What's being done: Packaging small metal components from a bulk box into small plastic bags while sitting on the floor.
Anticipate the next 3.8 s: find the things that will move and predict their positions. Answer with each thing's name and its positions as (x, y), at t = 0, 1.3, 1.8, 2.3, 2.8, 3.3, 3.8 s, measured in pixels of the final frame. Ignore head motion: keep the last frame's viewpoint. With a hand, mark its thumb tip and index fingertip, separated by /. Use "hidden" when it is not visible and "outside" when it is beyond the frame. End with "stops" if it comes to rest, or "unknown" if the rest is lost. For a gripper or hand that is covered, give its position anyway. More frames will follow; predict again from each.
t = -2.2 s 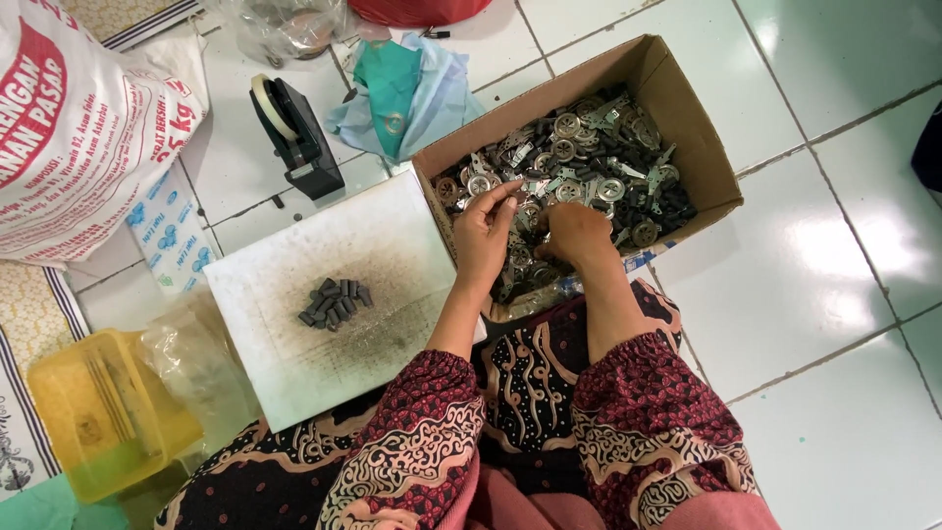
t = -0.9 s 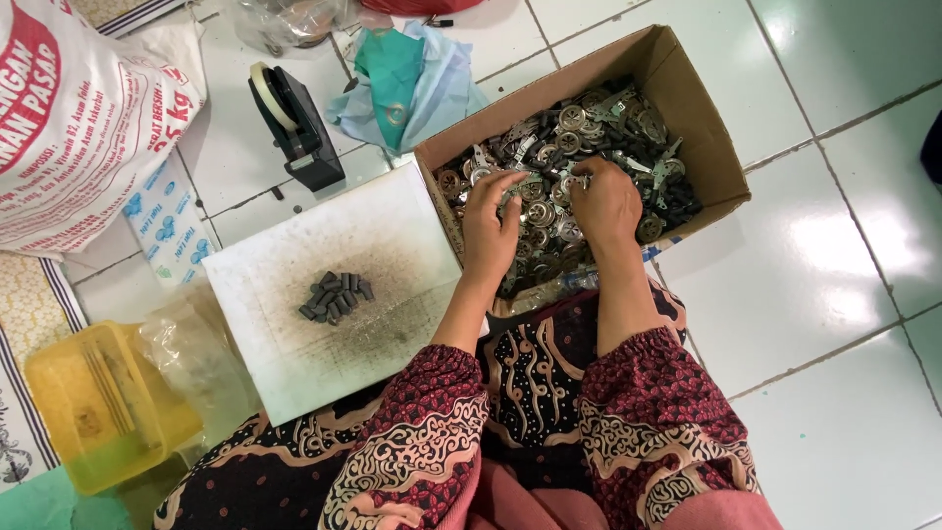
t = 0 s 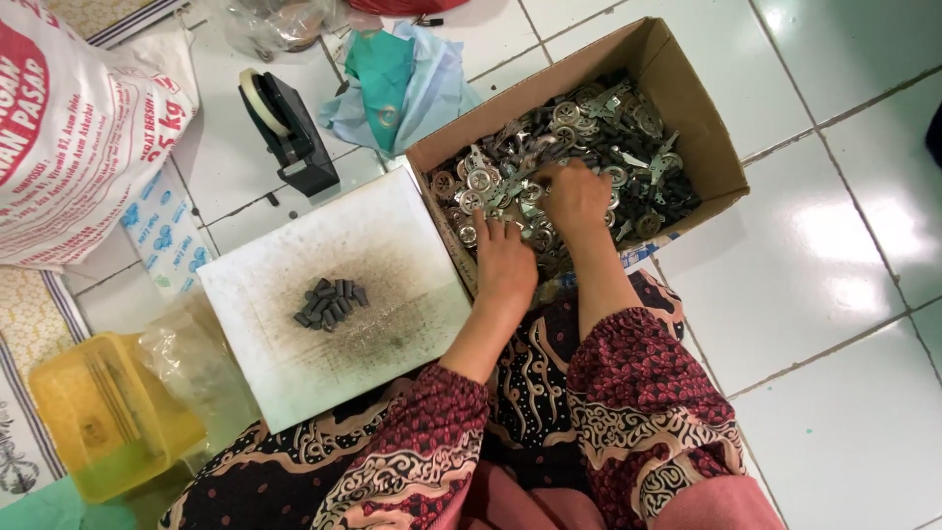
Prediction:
bunch of small dark cylindrical components: (331, 305) (331, 305) (331, 305) (331, 305) (331, 305) (331, 305) (304, 305)
left hand: (526, 259)/(516, 262) (513, 264)/(518, 257) (512, 264)/(518, 256) (514, 259)/(518, 253) (522, 257)/(528, 252) (326, 346)/(318, 310) (288, 334)/(277, 302)
right hand: (539, 203)/(536, 182) (529, 201)/(522, 190) (523, 197)/(522, 190) (541, 166)/(537, 173) (556, 184)/(546, 173) (479, 244)/(457, 236) (292, 333)/(278, 341)

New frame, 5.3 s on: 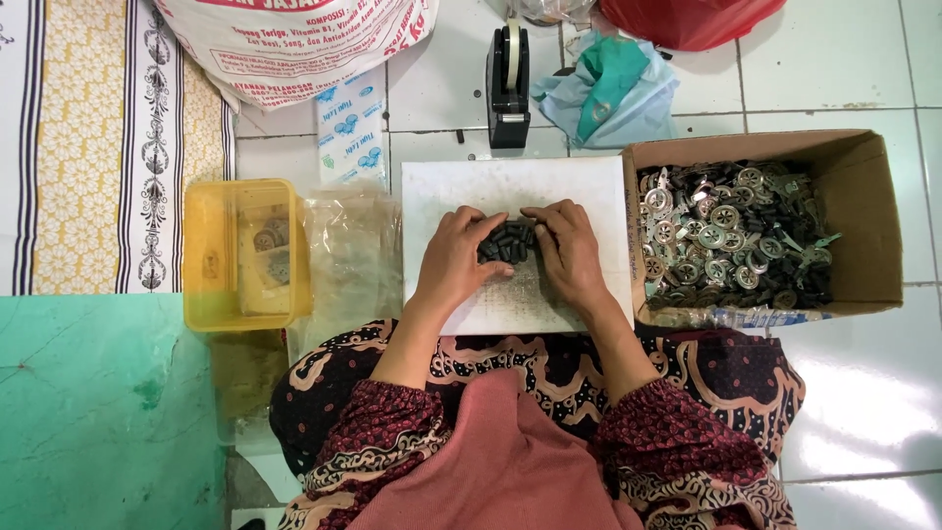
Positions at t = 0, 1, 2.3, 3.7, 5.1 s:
small clear plastic bag: hidden hidden (319, 274) (337, 264) (462, 294)
left hand: (511, 267)/(502, 215) (509, 281)/(500, 225) (413, 283)/(398, 243) (342, 268)/(328, 281) (469, 290)/(464, 289)
right hand: (539, 225)/(524, 211) (543, 232)/(525, 220) (538, 232)/(531, 210) (365, 292)/(366, 251) (471, 287)/(478, 288)

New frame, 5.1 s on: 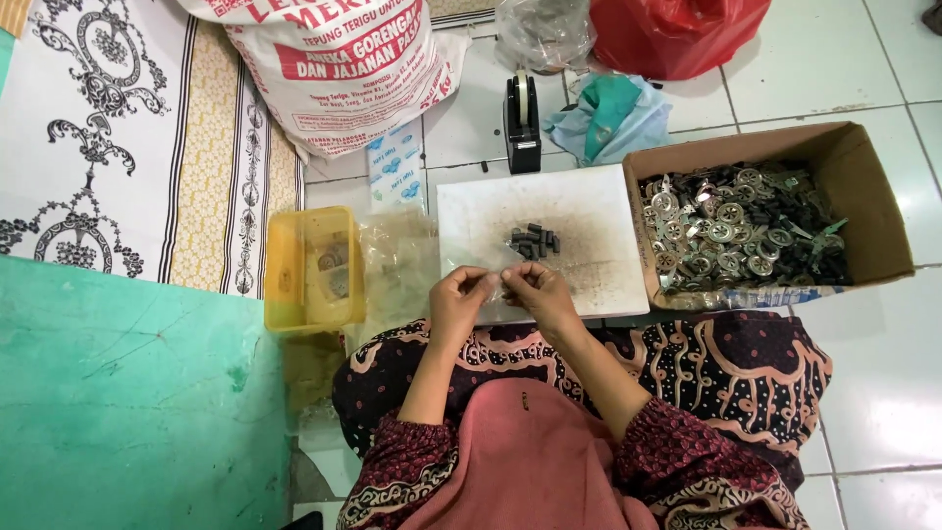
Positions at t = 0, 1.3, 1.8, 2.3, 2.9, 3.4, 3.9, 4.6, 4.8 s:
small clear plastic bag: (493, 283) (495, 269) (492, 273) (484, 280) (447, 280) (464, 286) (499, 264) (514, 266) (512, 267)
bunch of small dark cylindrical components: (533, 241) (534, 244) (516, 240) (484, 266) (504, 261) (521, 257) (527, 245) (541, 253) (549, 255)
left hand: (497, 275)/(494, 276) (483, 256)/(479, 250) (479, 254)/(482, 251) (468, 258)/(475, 254) (444, 301)/(430, 248) (437, 271)/(447, 265) (463, 266)/(480, 267) (481, 259)/(491, 259) (482, 259)/(492, 259)
right hand: (499, 274)/(506, 277) (564, 262)/(561, 244) (496, 270)/(490, 253) (484, 299)/(485, 273) (455, 266)/(457, 267) (517, 215)/(506, 203) (540, 259)/(529, 248) (554, 247)/(546, 241) (559, 243)/(553, 235)

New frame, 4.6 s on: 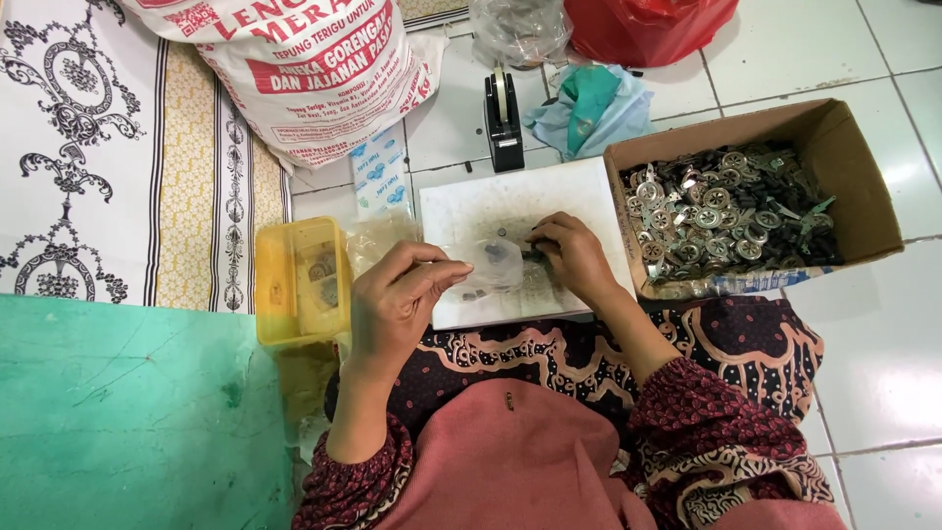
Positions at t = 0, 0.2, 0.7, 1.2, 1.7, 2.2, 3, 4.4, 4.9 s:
small clear plastic bag: (490, 268) (488, 270) (499, 269) (497, 287) (487, 280) (460, 271) (498, 271) (519, 281) (522, 283)
bunch of small dark cylindrical components: (527, 250) (535, 252) (538, 240) (491, 267) (498, 254) (501, 247) (528, 257) (574, 242) (580, 205)
left hand: (456, 264)/(465, 264) (458, 263)/(467, 264) (469, 254)/(477, 257) (481, 263)/(481, 269) (468, 259)/(469, 264) (422, 267)/(426, 268) (471, 266)/(475, 268) (493, 269)/(495, 273) (502, 262)/(504, 268)
right hand: (539, 243)/(531, 238) (543, 239)/(537, 232) (542, 228)/(545, 214) (498, 252)/(484, 258) (489, 248)/(469, 236) (514, 275)/(511, 233) (544, 258)/(529, 256) (586, 232)/(580, 215) (573, 212)/(559, 184)

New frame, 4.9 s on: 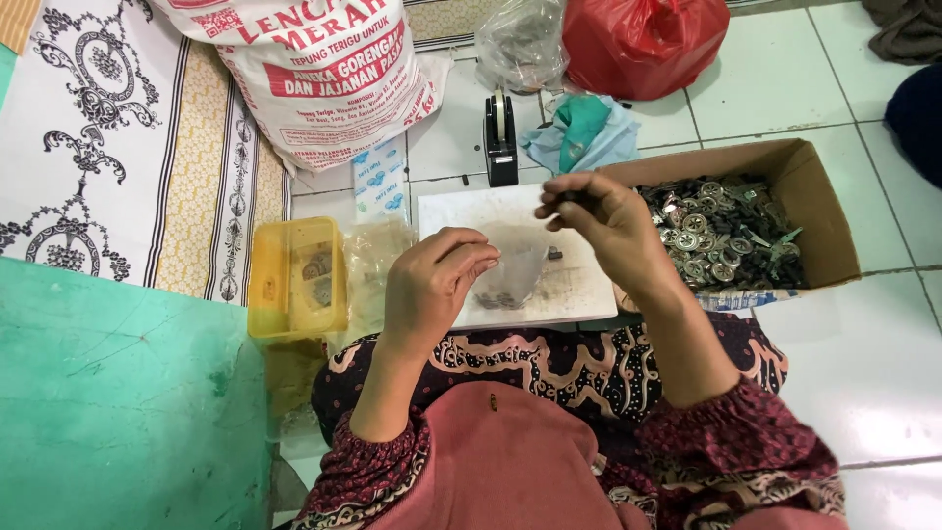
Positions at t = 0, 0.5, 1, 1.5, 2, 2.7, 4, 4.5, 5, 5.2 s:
small clear plastic bag: (511, 271) (496, 276) (490, 258) (476, 245) (502, 250) (502, 257) (490, 277) (481, 268) (469, 262) (470, 264)
bunch of small dark cylindrical components: (567, 203) (492, 294) (486, 284) (477, 277) (495, 282) (492, 289) (483, 293) (478, 291) stops
left hand: (493, 251)/(495, 255) (484, 245)/(483, 254) (468, 250)/(475, 255) (462, 245)/(469, 250) (489, 248)/(493, 254) (490, 252)/(496, 258) (492, 251)/(493, 261) (464, 258)/(471, 263) (453, 255)/(462, 261) (462, 253)/(472, 260)
right hand: (560, 211)/(549, 184) (499, 245)/(479, 232) (534, 268)/(555, 221) (510, 272)/(491, 272) (543, 265)/(537, 254) (550, 269)/(547, 256) (502, 250)/(490, 225) (545, 241)/(537, 221) (510, 284)/(496, 282) (546, 287)/(529, 282)

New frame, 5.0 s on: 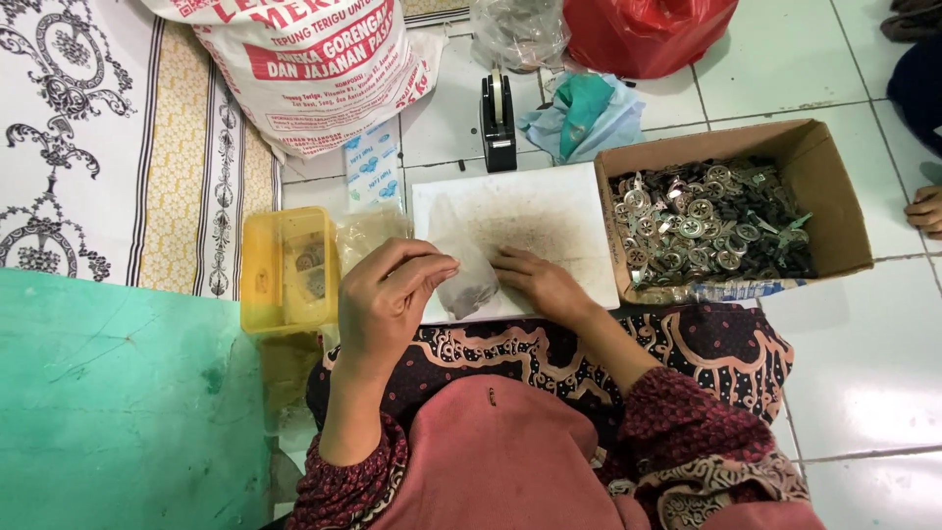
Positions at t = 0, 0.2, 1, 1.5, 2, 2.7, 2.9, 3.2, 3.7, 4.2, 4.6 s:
small clear plastic bag: (464, 265) (465, 267) (514, 269) (512, 280) (511, 264) (513, 266) (511, 267) (509, 286) (500, 290) (508, 281) (508, 240)
bunch of small dark cylindrical components: (469, 297) (469, 298) (515, 295) (510, 295) (512, 291) (514, 292) (511, 295) (506, 302) (499, 302) (505, 302) (500, 284)
left hand: (446, 257)/(457, 264) (457, 255)/(467, 264) (504, 264)/(510, 270) (506, 264)/(514, 273) (499, 263)/(518, 266) (500, 265)/(519, 266) (504, 267)/(521, 271) (511, 270)/(522, 279) (495, 271)/(503, 280) (508, 322)/(498, 268) (502, 288)/(482, 245)
right hand: (509, 278)/(495, 275) (546, 280)/(529, 276) (558, 250)/(555, 236) (503, 239)/(495, 238) (551, 276)/(546, 259) (551, 290)/(546, 282) (563, 250)/(566, 239) (505, 250)/(498, 244) (488, 307)/(487, 257) (516, 255)/(513, 259) (530, 162)/(529, 142)

